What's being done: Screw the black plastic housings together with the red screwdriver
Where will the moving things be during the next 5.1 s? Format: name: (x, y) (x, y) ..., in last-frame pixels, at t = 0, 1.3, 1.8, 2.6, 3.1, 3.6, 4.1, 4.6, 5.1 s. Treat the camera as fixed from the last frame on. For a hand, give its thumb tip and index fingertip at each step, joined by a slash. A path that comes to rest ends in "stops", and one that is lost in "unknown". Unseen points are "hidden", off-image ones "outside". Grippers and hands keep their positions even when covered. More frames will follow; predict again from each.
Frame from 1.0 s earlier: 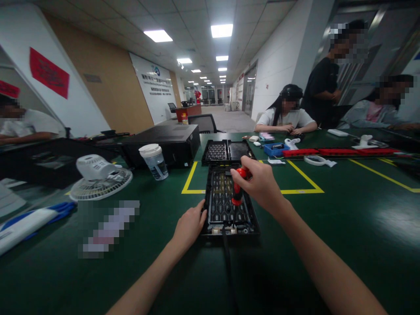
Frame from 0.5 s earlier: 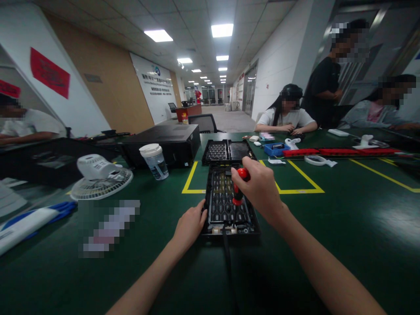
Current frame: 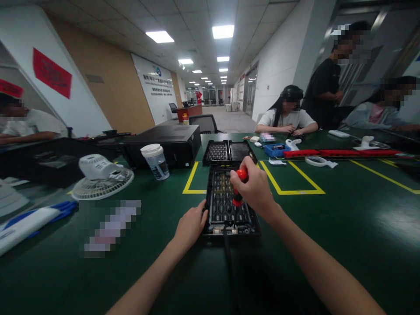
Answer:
right hand: (234, 172)/(240, 174) (244, 172)/(237, 178) (241, 177)/(233, 182) (238, 177)/(232, 180) (239, 175)/(234, 176) (238, 176)/(235, 175) (237, 177)/(236, 176) (234, 175)/(237, 173) (233, 173)/(238, 175)

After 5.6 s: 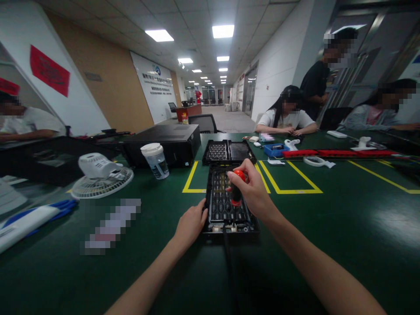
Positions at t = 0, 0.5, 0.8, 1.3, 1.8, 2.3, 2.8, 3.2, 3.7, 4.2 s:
red and black screwdriver: (236, 194) (237, 195) (236, 196) (246, 188) (255, 186) (253, 187) (254, 187) (265, 182) (272, 182) (271, 185)
left hand: (207, 209)/(206, 200) (207, 209)/(206, 199) (208, 209)/(206, 199) (206, 210)/(206, 198) (217, 210)/(219, 205) (229, 211)/(230, 207) (228, 206)/(228, 205) (229, 211)/(231, 206) (228, 220)/(227, 214) (227, 221)/(228, 215)
right hand: (231, 173)/(237, 176) (232, 174)/(239, 177) (229, 176)/(235, 178) (255, 157)/(249, 160) (264, 154)/(263, 160) (261, 154)/(262, 162) (265, 152)/(264, 162) (283, 146)/(282, 158) (305, 141)/(301, 157) (307, 142)/(303, 159)

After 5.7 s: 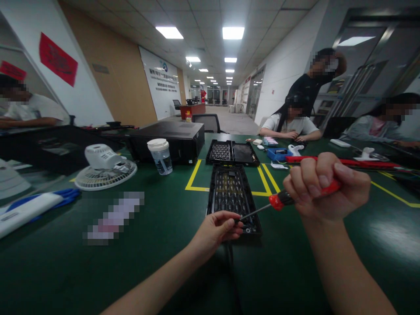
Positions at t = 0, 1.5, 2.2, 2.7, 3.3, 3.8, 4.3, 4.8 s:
red and black screwdriver: (283, 199) (260, 192) (234, 186) (229, 188) (222, 194) (219, 195) stops
small black screw: (238, 220) (227, 220) (219, 219) (217, 220) hidden hidden hidden hidden
left hand: (236, 221)/(238, 218) (210, 209)/(207, 199) (208, 209)/(209, 202) stops
right hand: (342, 165)/(335, 187) (286, 158)/(285, 174) (239, 153)/(240, 166) (229, 158)/(230, 170) (218, 166)/(219, 177) (214, 169)/(216, 180) (219, 171)/(211, 179) (219, 173)/(212, 176)

